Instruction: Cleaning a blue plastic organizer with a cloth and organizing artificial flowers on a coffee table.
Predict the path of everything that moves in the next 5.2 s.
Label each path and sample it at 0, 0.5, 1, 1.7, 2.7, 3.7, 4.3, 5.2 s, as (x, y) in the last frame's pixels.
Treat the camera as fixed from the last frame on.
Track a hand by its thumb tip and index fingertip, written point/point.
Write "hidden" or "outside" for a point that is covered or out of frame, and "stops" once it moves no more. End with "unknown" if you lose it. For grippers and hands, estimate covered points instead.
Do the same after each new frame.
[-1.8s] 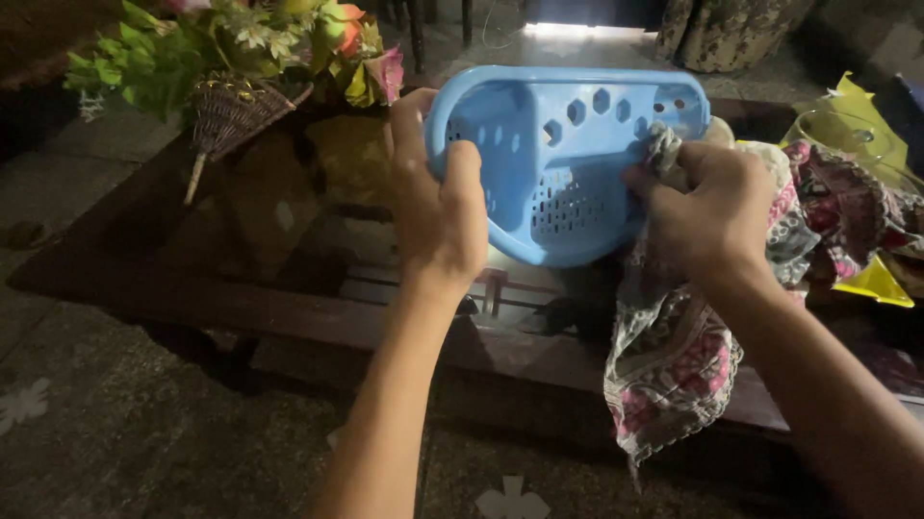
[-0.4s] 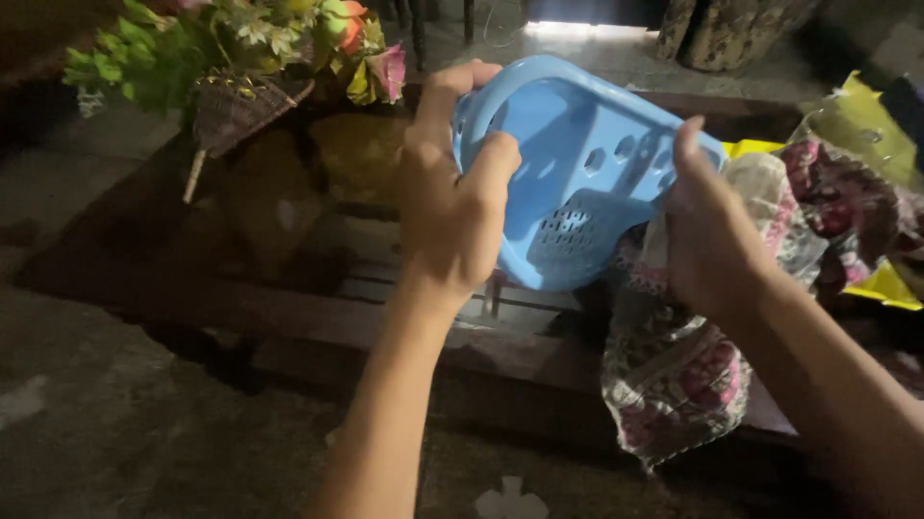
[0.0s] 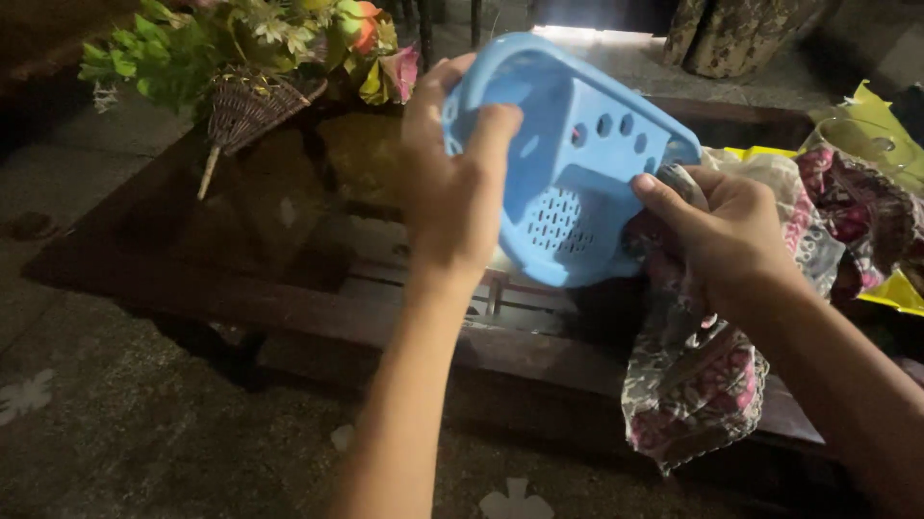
blue plastic organizer: (566, 161) (560, 160) (584, 124) (638, 111) (611, 112) (489, 113) (580, 117) (569, 98)
pink and grey patterned cloth: (758, 274) (765, 259) (792, 257) (779, 266) (727, 271) (736, 269) (735, 276) (739, 276)
left hand: (511, 106)/(487, 73) (487, 99)/(493, 64) (554, 102)/(431, 14) (578, 153)/(586, 183) (544, 125)/(552, 154) (449, 131)/(460, 142) (533, 144)/(531, 153) (541, 144)/(540, 157)
right hand: (642, 186)/(638, 194) (597, 277)/(612, 264) (630, 258)/(632, 249) (602, 280)/(603, 258) (571, 285)/(565, 273) (568, 286)/(545, 243) (576, 278)/(557, 264) (587, 243)/(596, 233)

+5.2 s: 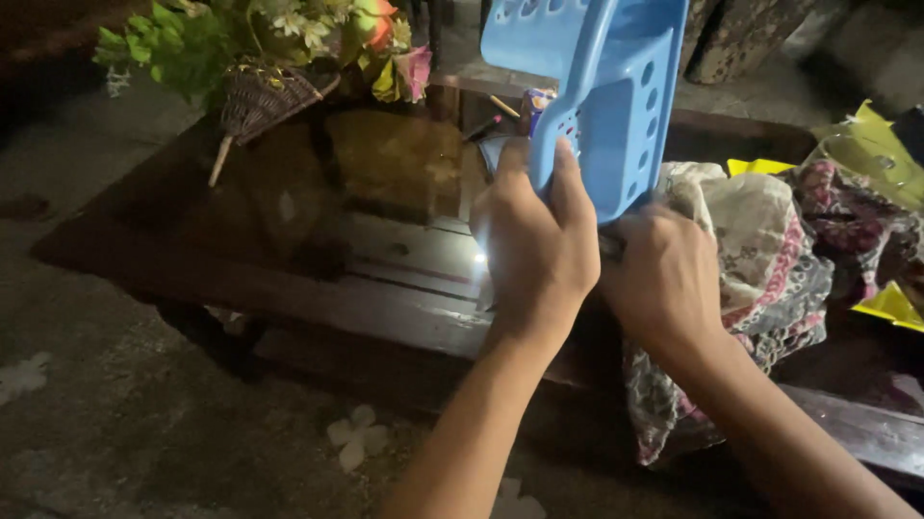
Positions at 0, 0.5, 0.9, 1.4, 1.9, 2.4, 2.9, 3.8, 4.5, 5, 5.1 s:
blue plastic organizer: (595, 94) (595, 101) (601, 98) (574, 115) (536, 103) (534, 107) (586, 90) (698, 156) (600, 113) (566, 94) (591, 107)
pink and grey patterned cloth: (751, 281) (740, 265) (737, 272) (738, 266) (768, 276) (757, 266) (766, 269) (761, 275) (776, 273) (788, 270) (793, 264)
left hand: (564, 139)/(560, 153) (554, 139)/(549, 138) (554, 135)/(552, 151) (520, 137)/(525, 150) (490, 124)/(497, 122) (481, 112)/(490, 134) (621, 132)/(578, 131) (622, 236)/(592, 173) (569, 154)/(536, 147) (549, 141)/(528, 133) (553, 158)/(531, 150)
right hand: (599, 242)/(608, 233) (580, 275)/(544, 253) (554, 275)/(537, 250) (538, 262)/(518, 248) (536, 255)/(549, 239) (568, 284)/(561, 209) (593, 258)/(597, 252) (590, 298)/(591, 293) (568, 269)/(578, 222) (612, 220)/(618, 163) (616, 218)/(627, 180)

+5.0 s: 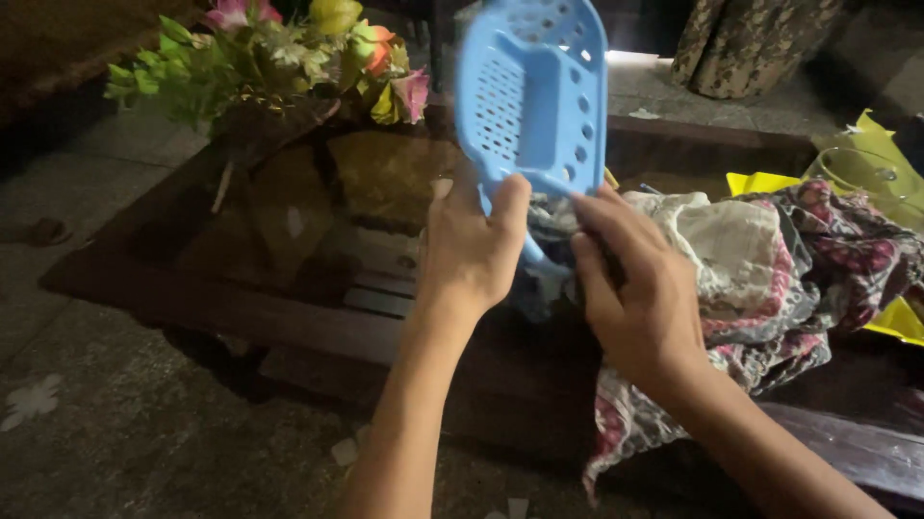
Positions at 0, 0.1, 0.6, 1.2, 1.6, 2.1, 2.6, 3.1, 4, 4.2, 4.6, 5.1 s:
blue plastic organizer: (531, 127) (556, 138) (557, 172) (592, 176) (630, 181) (609, 216) (609, 220) (621, 131) (432, 122) (444, 148) (476, 148) (507, 152)
pink and grey patterned cloth: (744, 288) (750, 283) (732, 281) (731, 268) (761, 272) (755, 273) (750, 283) (717, 279) (726, 280) (742, 280) (757, 262) (755, 266)
left hand: (516, 172)/(500, 162) (521, 188)/(504, 178) (501, 193)/(503, 189) (552, 249)/(529, 208) (598, 274)/(570, 233) (557, 273)/(545, 227) (568, 245)/(527, 179) (583, 226)/(496, 131) (462, 141)/(454, 141) (462, 162)/(458, 160) (511, 175)/(500, 159) (545, 182)/(541, 174)
right hand: (580, 244)/(582, 190) (585, 241)/(593, 205) (680, 209)/(690, 199) (577, 254)/(616, 157) (659, 196)/(661, 125) (701, 188)/(720, 154) (682, 208)/(692, 198) (697, 180)/(703, 193) (663, 272)/(670, 231) (649, 230)/(665, 189) (626, 207)/(628, 170) (604, 247)/(599, 248)

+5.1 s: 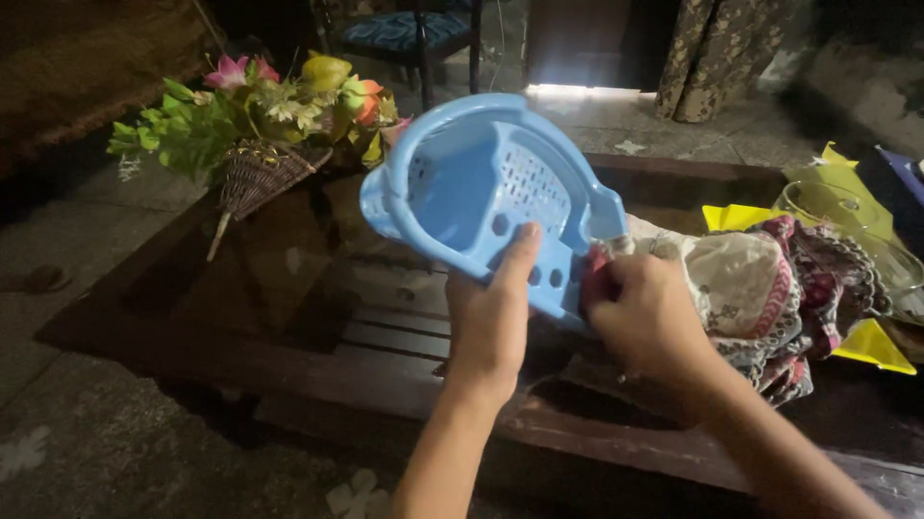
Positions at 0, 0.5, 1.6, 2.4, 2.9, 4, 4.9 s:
blue plastic organizer: (494, 205) (522, 201) (519, 180) (553, 204) (510, 210) (610, 173) (520, 185)
left hand: (530, 233)/(527, 223) (571, 263)/(581, 240) (579, 250)/(561, 239) (612, 276)/(602, 275) (563, 263)/(558, 256) (635, 270)/(621, 277) (569, 245)/(563, 249)
right hand: (593, 286)/(588, 287) (704, 173)/(565, 214) (663, 197)/(576, 263) (620, 267)/(608, 259) (593, 324)/(584, 293) (603, 337)/(590, 308) (606, 309)/(605, 281)

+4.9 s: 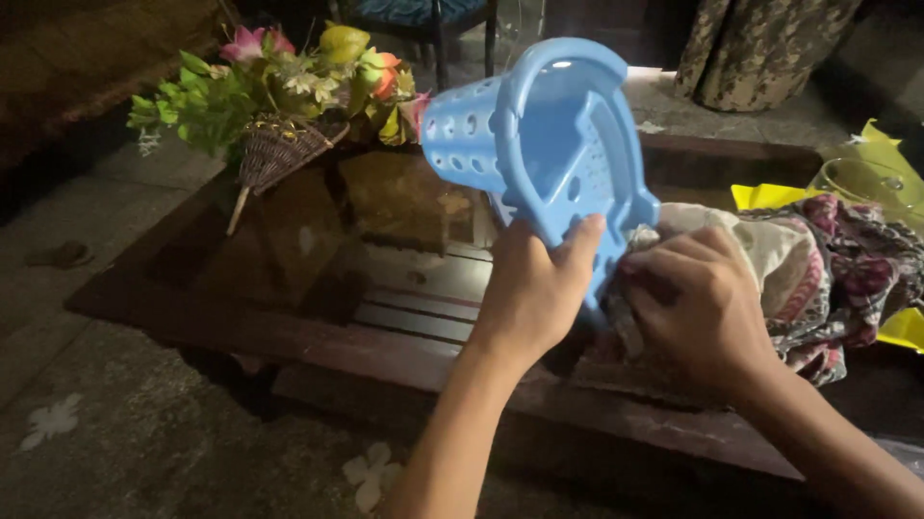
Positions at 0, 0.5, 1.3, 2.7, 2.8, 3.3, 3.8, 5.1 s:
blue plastic organizer: (546, 156) (644, 133) (562, 176) (540, 159) (535, 150) (552, 141) (561, 140) (499, 177)
pink and grey patterned cloth: (772, 288) (793, 285) (783, 282) (776, 277) (776, 274) (778, 279) (775, 269) (726, 280)
left hand: (596, 218)/(588, 224) (673, 231)/(664, 256) (610, 219)/(603, 201) (583, 211)/(580, 201) (584, 205)/(570, 189) (584, 194)/(574, 169) (597, 198)/(594, 195) (516, 206)/(513, 197)
right hand: (628, 288)/(627, 260) (663, 238)/(755, 155) (640, 254)/(705, 144) (632, 251)/(699, 157) (633, 247)/(672, 163) (601, 326)/(583, 261) (588, 322)/(586, 284) (656, 243)/(628, 213)

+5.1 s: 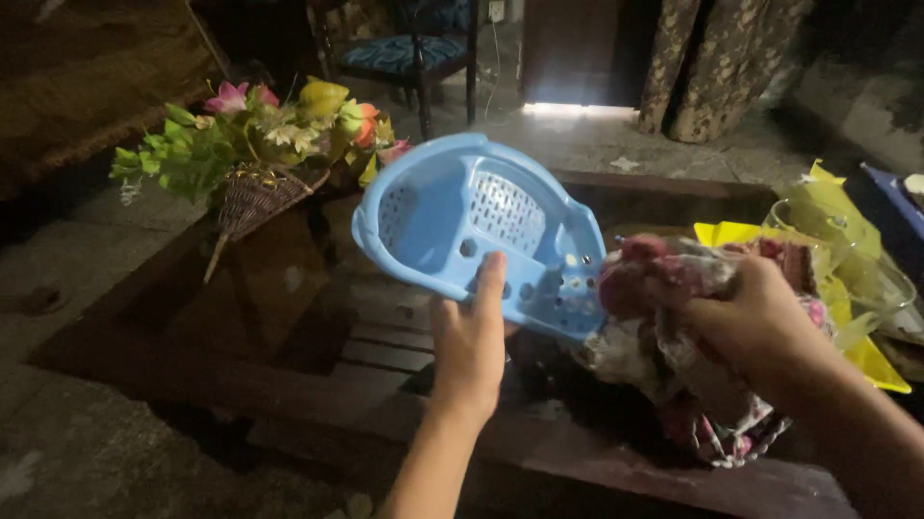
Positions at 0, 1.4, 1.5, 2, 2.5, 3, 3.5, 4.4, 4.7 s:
blue plastic organizer: (479, 234) (489, 246) (484, 236) (468, 219) (439, 226) (475, 220) (494, 223) (511, 214) (492, 211)
pink and grey patterned cloth: (700, 332) (693, 335) (706, 336) (708, 354) (699, 345) (722, 345) (706, 347) (686, 353) (701, 353)
left hand: (495, 262)/(494, 250) (484, 261)/(483, 257) (494, 260)/(492, 256) (508, 252)/(521, 252) (455, 245)/(493, 235) (483, 243)/(506, 242) (533, 259)/(552, 238) (557, 256)/(567, 226) (534, 246)/(557, 275)
right hand: (631, 296)/(604, 265) (640, 290)/(642, 226) (627, 292)/(618, 229) (579, 312)/(597, 298) (592, 333)/(570, 260) (591, 317)/(577, 269) (583, 279)/(566, 233) (599, 266)/(596, 206) (588, 288)/(571, 239)

